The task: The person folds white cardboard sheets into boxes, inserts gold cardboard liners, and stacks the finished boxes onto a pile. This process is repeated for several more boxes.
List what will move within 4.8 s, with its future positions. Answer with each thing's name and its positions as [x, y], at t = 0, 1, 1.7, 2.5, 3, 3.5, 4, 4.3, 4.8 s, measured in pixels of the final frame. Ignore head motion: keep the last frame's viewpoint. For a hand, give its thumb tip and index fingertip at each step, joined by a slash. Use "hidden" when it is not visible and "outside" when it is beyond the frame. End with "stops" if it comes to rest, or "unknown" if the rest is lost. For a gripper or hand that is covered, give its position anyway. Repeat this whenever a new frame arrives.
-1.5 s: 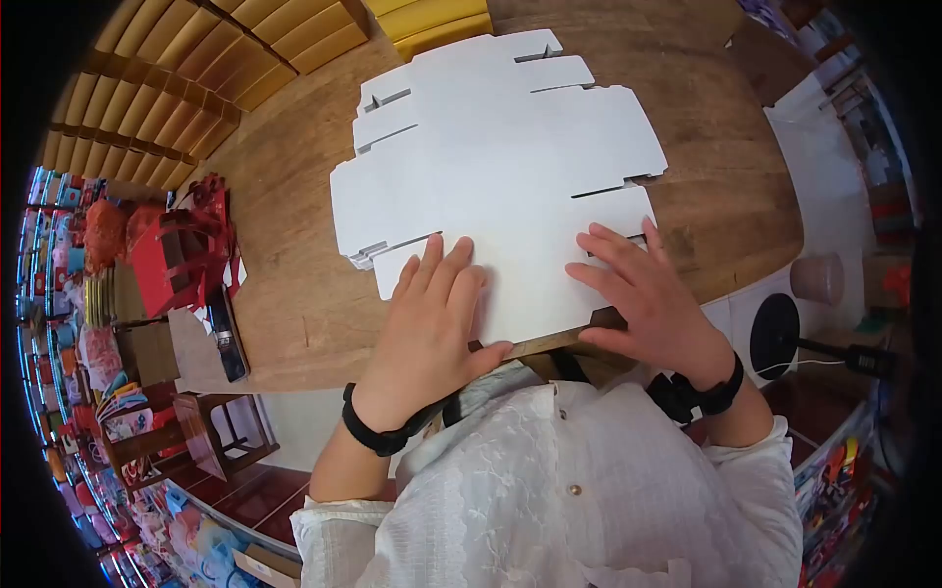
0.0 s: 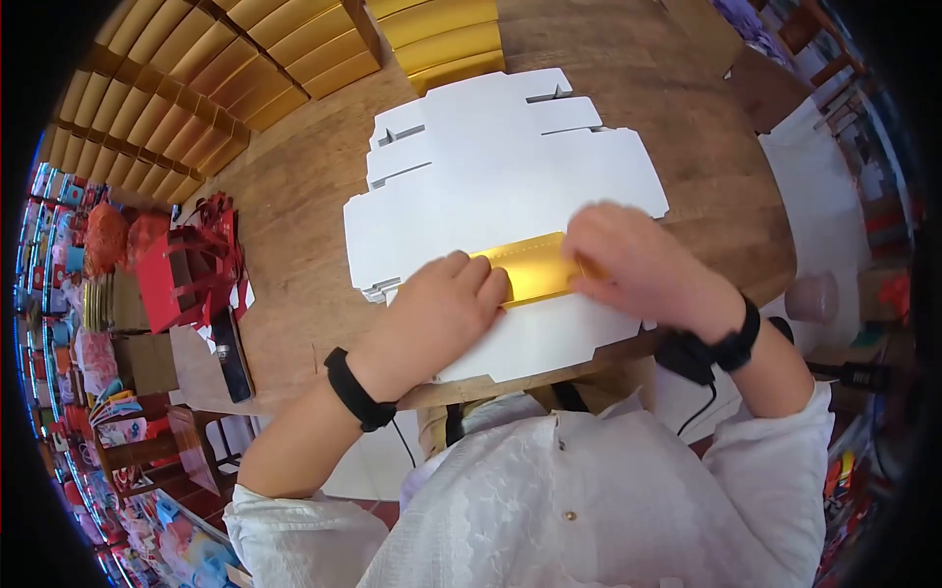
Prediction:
white and gold cardboard box (first sheet): [503, 198] [505, 193] [499, 170] [483, 217] [481, 212] [483, 197] [485, 194] stops
left hand: [488, 315]/[496, 279] [483, 318]/[492, 281] [487, 233]/[488, 216] [536, 387]/[552, 294] [465, 340]/[465, 322] [460, 270]/[441, 269] [462, 283]/[448, 264] [461, 316]/[465, 283] [452, 319]/[465, 278]
right hand: [581, 281]/[579, 255] [584, 293]/[582, 284] [536, 336]/[503, 308] [579, 362]/[558, 356] [572, 294]/[554, 275] [550, 253]/[576, 239] [557, 261]/[573, 241] [542, 287]/[536, 261] [553, 283]/[551, 274]

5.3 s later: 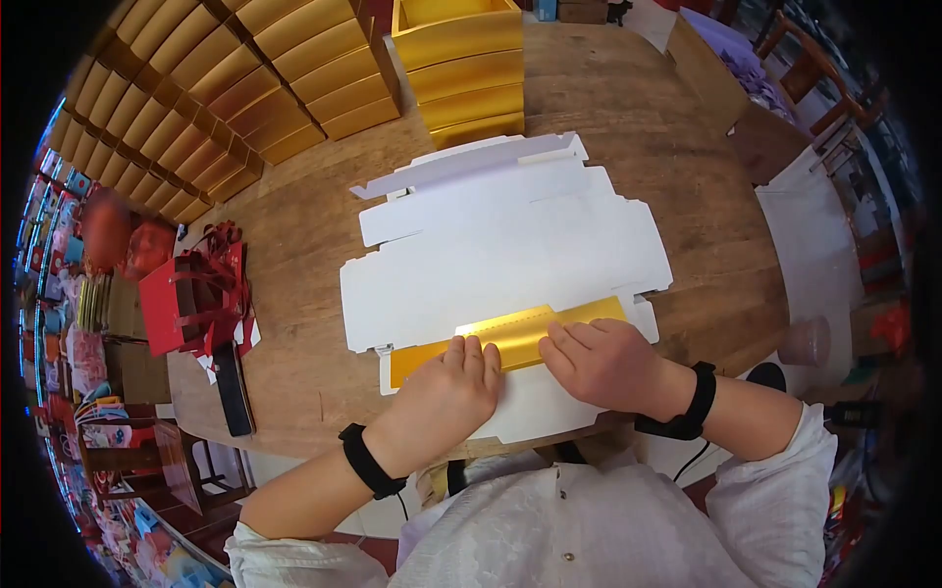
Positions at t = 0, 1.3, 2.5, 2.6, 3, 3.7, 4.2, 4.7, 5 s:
white and gold cardboard box (first sheet): [503, 257] [568, 319] [537, 287] [544, 284] [548, 286] [540, 302] [541, 310] [542, 320] [539, 304]
left hand: [471, 383]/[483, 345] [426, 340]/[451, 309] [495, 342]/[491, 336] [499, 340]/[495, 333] [490, 367]/[506, 340] [515, 366]/[506, 357] [520, 362]/[505, 358] [488, 402]/[524, 384] [511, 372]/[489, 308]
right hand: [567, 358]/[555, 342] [671, 326]/[660, 294] [585, 338]/[594, 340] [594, 324]/[601, 333] [587, 333]/[592, 339] [593, 354]/[598, 351] [600, 414]/[608, 401] [593, 378]/[603, 380] [598, 361]/[595, 300]

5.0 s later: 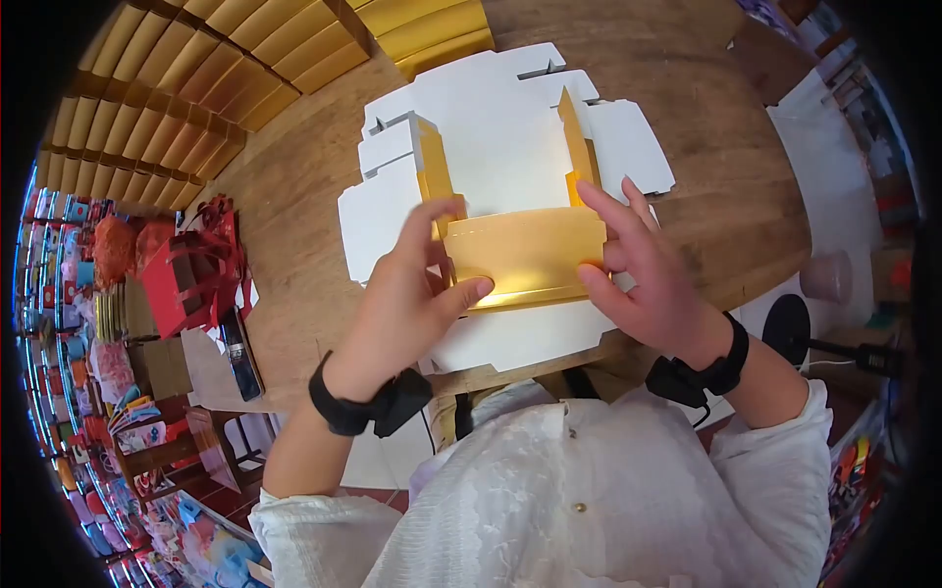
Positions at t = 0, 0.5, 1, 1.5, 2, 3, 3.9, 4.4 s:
white and gold cardboard box (first sheet): [511, 206] [515, 208] [512, 204] [528, 152] [537, 204] [476, 232] [485, 220] [485, 220]
left hand: [488, 285]/[460, 219] [499, 315]/[499, 276] [525, 309]/[495, 294] [424, 224]/[437, 191] [490, 289]/[507, 241] [433, 286]/[428, 280] [450, 300]/[446, 294] [439, 318]/[452, 294]
right hand: [589, 268]/[571, 192] [573, 307]/[580, 268] [562, 297]/[582, 285] [625, 207]/[606, 197] [668, 189]/[626, 167] [553, 276]/[553, 274] [574, 263]/[567, 266] [555, 270]/[571, 260]

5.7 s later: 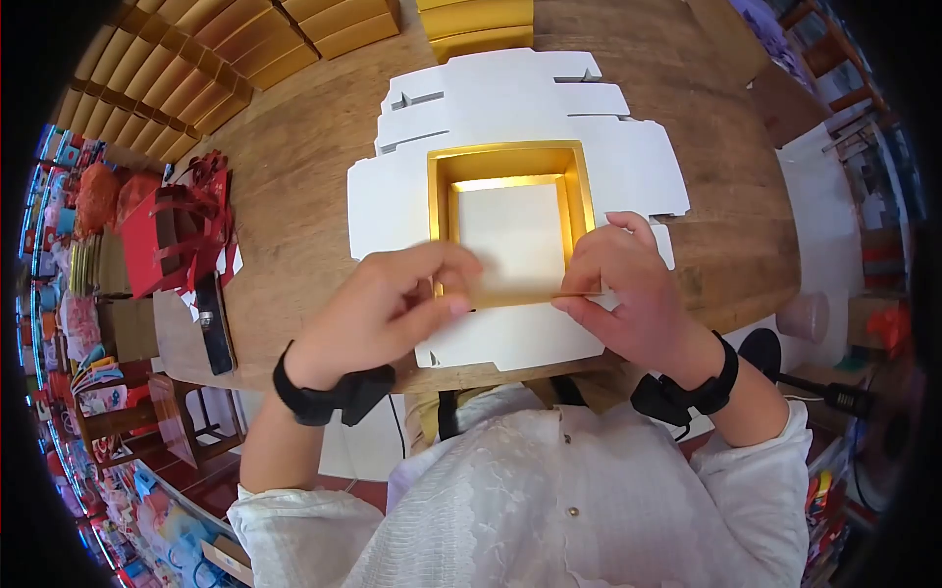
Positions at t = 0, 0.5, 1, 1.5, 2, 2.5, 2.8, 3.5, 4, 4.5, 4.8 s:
white and gold cardboard box (first sheet): [509, 225] [516, 218] [512, 220] [512, 217] [527, 195] hidden outside outside hidden hidden hidden
left hand: [457, 315]/[474, 263] [486, 313]/[501, 255] [486, 307]/[489, 279] [508, 311]/[478, 286] [487, 322]/[492, 268] outside outside [484, 325]/[492, 256] [500, 371]/[499, 308] [490, 263]/[473, 253] [483, 247]/[464, 242]
right hand: [568, 303]/[574, 291] [565, 267]/[562, 204] [551, 313]/[574, 278] [561, 303]/[573, 284] [576, 302]/[583, 278] unknown

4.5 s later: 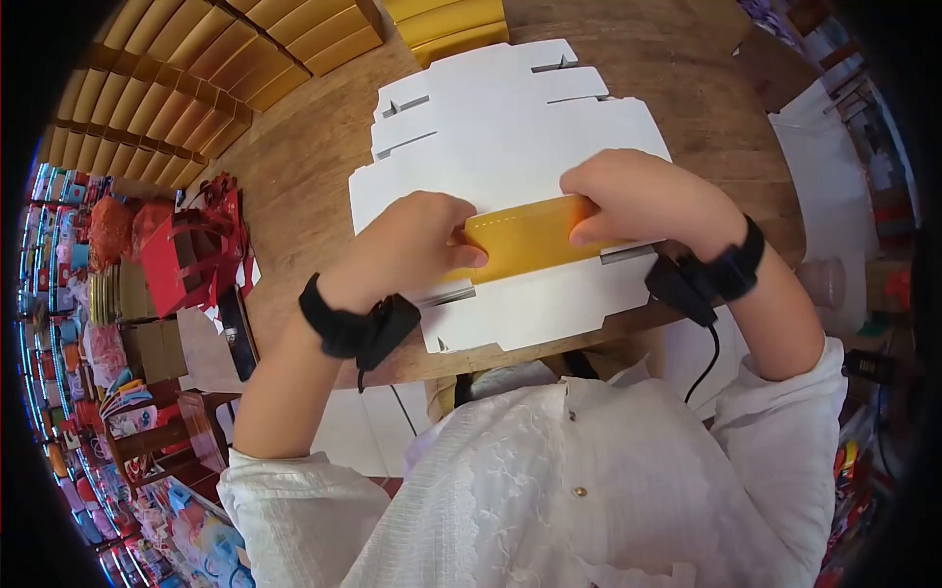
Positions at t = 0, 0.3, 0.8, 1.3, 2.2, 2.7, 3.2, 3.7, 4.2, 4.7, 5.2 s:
white and gold cardboard box (second sheet): [508, 169] [508, 169] [509, 171] [509, 173] [511, 172] [509, 162] [514, 138] [512, 177] [501, 196] [497, 185] [497, 183]
left hand: [483, 250]/[467, 242] [477, 236]/[460, 233] [505, 278]/[509, 239] [483, 278]/[500, 241] [487, 284]/[503, 245] [486, 245]/[486, 226] [496, 191]/[495, 166] [315, 50]/outside [482, 335]/[505, 272] [467, 245]/[453, 242] [472, 252]/[461, 238]
right hand: [580, 234]/[590, 216] [570, 217]/[588, 205] [577, 216]/[576, 199] [598, 265]/[586, 249] [590, 258]/[587, 247] [570, 214]/[561, 205] [557, 319]/[535, 306] [656, 195]/[636, 184] [602, 361]/[573, 316] [548, 232]/[543, 199] [557, 239]/[577, 227]

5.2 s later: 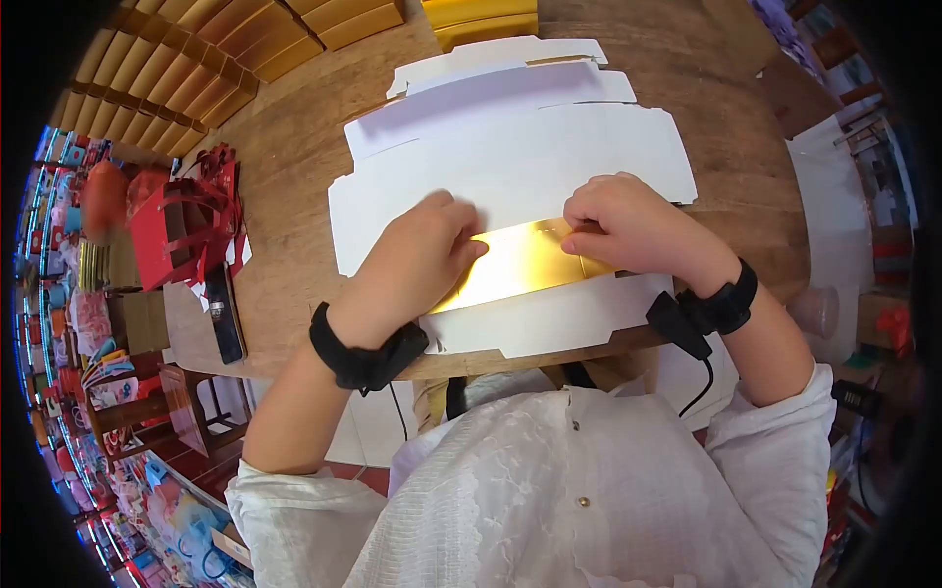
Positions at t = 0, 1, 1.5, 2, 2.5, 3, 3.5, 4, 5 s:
white and gold cardboard box (second sheet): [509, 179] [515, 170] [509, 158] [585, 104] [535, 201] [515, 190] [527, 167] [530, 164] [548, 166]
left hand: [483, 251]/[472, 235] [476, 305]/[493, 265] [477, 254]/[482, 221] [457, 196]/[480, 160] [383, 293]/[415, 210] [415, 248]/[424, 213] [493, 236]/[482, 222] [503, 224]/[488, 217] [504, 233]/[491, 230]
right hand: [573, 246]/[594, 236] [572, 283]/[571, 267] [551, 224]/[545, 212] [573, 338]/[559, 316] [656, 301]/[663, 210] [637, 255]/[624, 214] [584, 201]/[589, 197] [590, 207]/[599, 207] [614, 233]/[623, 226]

